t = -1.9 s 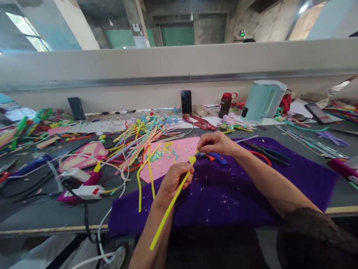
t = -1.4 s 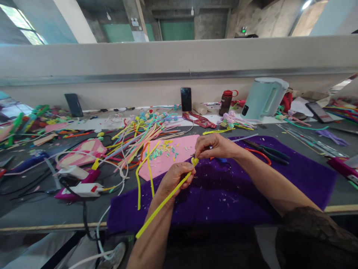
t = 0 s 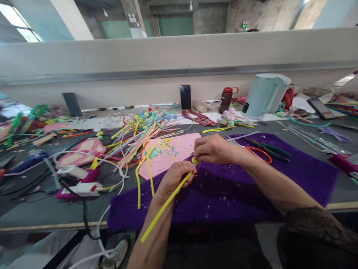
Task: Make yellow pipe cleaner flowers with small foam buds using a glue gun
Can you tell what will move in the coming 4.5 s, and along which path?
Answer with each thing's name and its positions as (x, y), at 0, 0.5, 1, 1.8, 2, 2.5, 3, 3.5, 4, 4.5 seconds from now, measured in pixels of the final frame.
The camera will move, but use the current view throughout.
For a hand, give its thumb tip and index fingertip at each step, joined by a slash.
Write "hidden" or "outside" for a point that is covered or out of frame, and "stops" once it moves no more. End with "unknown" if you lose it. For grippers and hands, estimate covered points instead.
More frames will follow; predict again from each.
yellow pipe cleaner flower: (169, 200) (170, 200) (174, 190) (177, 197) (187, 196) (194, 183) (193, 180) (193, 183) stops
left hand: (194, 167)/(194, 174) (191, 164)/(193, 169) (183, 162)/(187, 168) (184, 160)/(187, 165) (182, 159)/(185, 162) (182, 157)/(183, 160) (180, 156)/(180, 161) (183, 158)/(185, 161) (185, 158)/(186, 163) (186, 159)/(187, 163)
right hand: (199, 157)/(198, 162) (203, 142)/(194, 141) (193, 149)/(191, 151) (190, 156)/(188, 158) (187, 158)/(185, 160) (186, 155)/(182, 156) (186, 159)/(177, 156) (186, 154)/(184, 156) (187, 153)/(186, 158) (187, 154)/(186, 158)

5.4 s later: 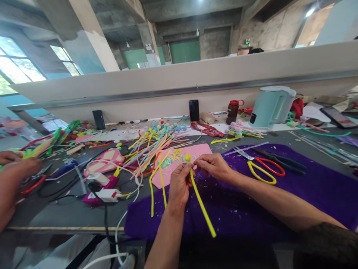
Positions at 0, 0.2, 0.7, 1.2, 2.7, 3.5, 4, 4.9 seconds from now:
yellow pipe cleaner flower: (197, 195) (194, 198) (197, 198) (205, 197) (183, 232) (173, 258) (172, 258) (215, 252)
left hand: (191, 165)/(192, 169) (190, 165)/(192, 167) (192, 167)/(194, 168) (192, 170)/(195, 170) (170, 215)/(171, 211) (169, 216)/(172, 218) (165, 214)/(169, 215) (198, 213)/(199, 213)
right hand: (198, 163)/(198, 170) (200, 160)/(196, 161) (205, 165)/(210, 175) (201, 181)/(200, 182) (192, 250)/(199, 257) (187, 155)/(188, 155) (185, 153)/(186, 152) (205, 212)/(204, 209)

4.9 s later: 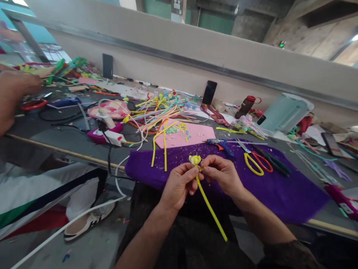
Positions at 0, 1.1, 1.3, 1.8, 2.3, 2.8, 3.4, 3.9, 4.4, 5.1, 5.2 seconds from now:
yellow pipe cleaner flower: (205, 198) (200, 198) (200, 201) (199, 206) (198, 200) (196, 211) (199, 199) (198, 198) (200, 204) (188, 183) (188, 181)
blue hot glue gun: (223, 146) (223, 146) (223, 146) (223, 146) (223, 146) (225, 144) (235, 145) (229, 141) (235, 151) (216, 167) (215, 169)
short yellow petal piece: (201, 169) (200, 171) (200, 172) (203, 176) (200, 171) (196, 168) (193, 165) (194, 167) (194, 167) (187, 170) (186, 170)
left hand: (198, 169)/(197, 170) (198, 171)/(197, 174) (198, 172)/(198, 175) (200, 174)/(201, 177) (197, 171)/(196, 175) (194, 169)/(193, 174) (191, 167)/(191, 172) (191, 167)/(191, 172) (192, 168)/(192, 173) stops
right hand: (205, 170)/(204, 168) (204, 170)/(202, 171) (204, 170)/(203, 170) (206, 173)/(204, 175) (221, 156)/(220, 159) (224, 151)/(228, 151) (238, 144)/(230, 146) (223, 159)/(220, 156) (219, 174)/(217, 164) (198, 191)/(204, 183) (197, 190)/(203, 182)

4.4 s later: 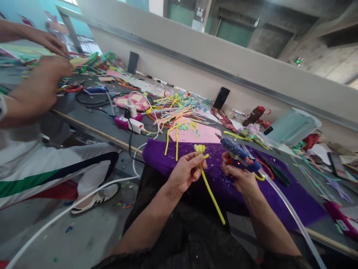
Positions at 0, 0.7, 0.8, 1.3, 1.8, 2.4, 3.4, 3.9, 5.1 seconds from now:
yellow pipe cleaner flower: (208, 186) (201, 167) (200, 166) (196, 193) (194, 196) (195, 189) stops
blue hot glue gun: (240, 153) (221, 173) (220, 172) (224, 158) (222, 167) (226, 172) (224, 171) (222, 174) (223, 174)
short yellow petal piece: (206, 156) (199, 158) (198, 158) (193, 159) (193, 163) (197, 166) stops
left hand: (204, 157)/(203, 161) (203, 156)/(203, 160) (204, 157)/(203, 161) (192, 161)/(192, 165) (190, 164)/(191, 168) (195, 167)/(194, 168) stops
right hand: (226, 166)/(224, 158) (207, 176)/(212, 171) (206, 176)/(211, 170) (216, 170)/(216, 167) (216, 180)/(222, 176) (218, 184)/(225, 180) stops

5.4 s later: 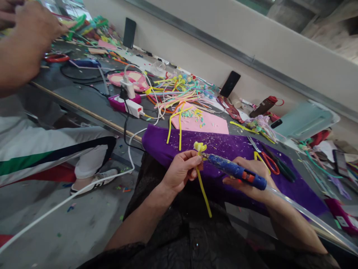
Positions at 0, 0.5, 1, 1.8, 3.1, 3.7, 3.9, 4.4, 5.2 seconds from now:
yellow pipe cleaner flower: (201, 182) (201, 182) (203, 184) (205, 200) (187, 201) (185, 202) (184, 202) (183, 199) (181, 181)
blue hot glue gun: (235, 170) (239, 170) (229, 143) (223, 144) stops
short yellow petal piece: (204, 159) (205, 159) (209, 159) (214, 165) (222, 170) (222, 170) (222, 170) (221, 169) hidden
left hand: (202, 157)/(200, 161) (202, 157)/(200, 161) (206, 159)/(203, 162) (212, 164)/(211, 169) (217, 173)/(215, 179) (218, 173)/(214, 179) (218, 174)/(214, 180) (216, 172)/(213, 177) (202, 156)/(205, 163)
right hand: (225, 181)/(233, 177) (228, 178)/(236, 176) (224, 141)/(223, 146) (222, 170)/(218, 166) (229, 168)/(224, 168) (230, 167)/(223, 169) (230, 167)/(223, 171) (231, 168)/(222, 166) (222, 156)/(217, 154)

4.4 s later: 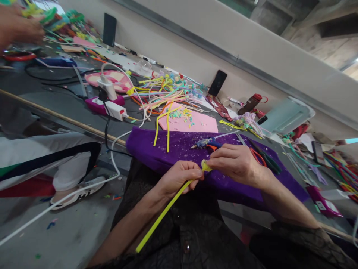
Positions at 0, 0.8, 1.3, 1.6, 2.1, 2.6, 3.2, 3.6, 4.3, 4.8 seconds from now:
yellow pipe cleaner flower: (169, 205) (166, 186) (168, 187) (168, 189) (169, 190) (179, 175) (201, 171) (200, 176) stops
left hand: (204, 173)/(201, 178) (189, 158)/(192, 165) (193, 162)/(195, 171) (196, 163)/(197, 172) (198, 164)/(199, 173) (193, 147)/(196, 151) (198, 143)/(199, 136) (196, 143)/(196, 140) (196, 143)/(195, 144) (194, 145)/(194, 145)
right hand: (217, 168)/(209, 166) (209, 156)/(204, 154) (206, 155)/(194, 146) (201, 155)/(194, 154) (199, 155)/(198, 158) (209, 143)/(204, 144) (201, 147)/(200, 156) (197, 149)/(197, 157) (195, 151)/(194, 158) (195, 152)/(193, 160)

